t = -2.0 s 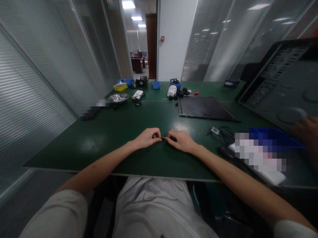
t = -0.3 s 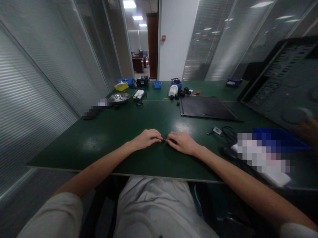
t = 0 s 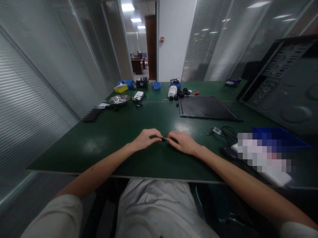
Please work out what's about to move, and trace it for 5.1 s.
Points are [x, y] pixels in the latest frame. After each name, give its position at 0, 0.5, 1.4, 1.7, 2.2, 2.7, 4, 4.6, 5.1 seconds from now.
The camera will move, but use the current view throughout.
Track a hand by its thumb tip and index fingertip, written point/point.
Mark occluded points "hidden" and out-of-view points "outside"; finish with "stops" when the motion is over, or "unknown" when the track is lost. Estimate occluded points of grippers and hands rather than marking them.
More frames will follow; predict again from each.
small black plastic part: [163, 139] [163, 139] [164, 140] [164, 139] [162, 139] [162, 142] [79, 128] [80, 128] hidden
left hand: [162, 141]/[163, 139] [161, 139]/[162, 137] [164, 142]/[165, 140] [163, 137]/[164, 138] [161, 137]/[165, 139] [162, 144]/[163, 142] [81, 129]/[80, 128] [80, 129]/[80, 128] unknown

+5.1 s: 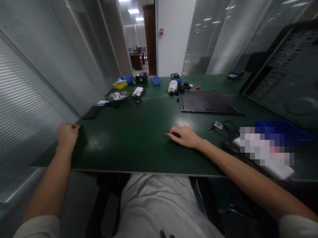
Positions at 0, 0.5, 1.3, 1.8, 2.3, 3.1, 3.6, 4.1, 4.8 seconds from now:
small black plastic part: hidden [81, 126] [83, 124] [149, 130] [163, 137] [165, 137] [165, 137] [164, 135] [163, 136]

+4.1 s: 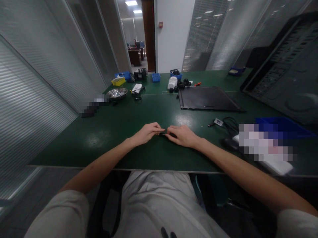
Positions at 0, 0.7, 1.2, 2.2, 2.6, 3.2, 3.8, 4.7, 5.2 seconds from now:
small black plastic part: [163, 133] [162, 134] [161, 132] [77, 124] [74, 125] [74, 126] hidden hidden hidden
left hand: [159, 132]/[166, 132] [161, 132]/[165, 131] [160, 132]/[163, 132] [79, 125]/[77, 125] [75, 125]/[74, 124] [74, 126]/[72, 124] [74, 125]/[71, 126] [73, 125]/[73, 124] [69, 126]/[66, 125]

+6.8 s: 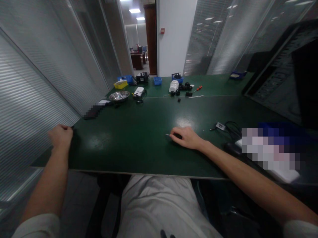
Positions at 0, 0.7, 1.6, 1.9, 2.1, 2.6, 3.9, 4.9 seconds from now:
small black plastic part: hidden [164, 137] [164, 138] [163, 139] [162, 137] [162, 137] [80, 126] hidden

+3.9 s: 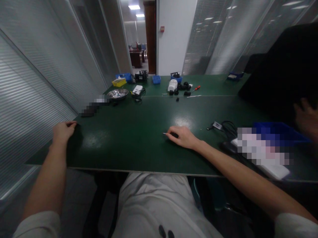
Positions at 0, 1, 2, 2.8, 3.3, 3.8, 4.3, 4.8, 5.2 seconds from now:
small black plastic part: hidden hidden [75, 125] [74, 124] [101, 120] [165, 135] stops
left hand: [77, 125]/[76, 124] [76, 124]/[77, 123] [74, 125]/[73, 122] [74, 125]/[74, 123] [100, 121]/[100, 118] [165, 136]/[165, 134] [162, 137]/[165, 131] [162, 136]/[165, 134] [162, 135]/[164, 134]

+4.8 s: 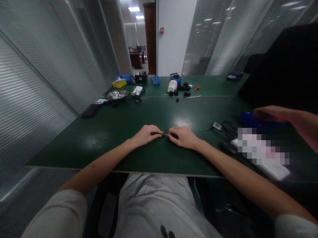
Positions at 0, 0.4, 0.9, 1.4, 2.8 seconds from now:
left hand: [162, 137]/[165, 134] [162, 136]/[164, 134] [163, 137]/[165, 136] [159, 130]/[161, 131] [159, 133]/[162, 132]

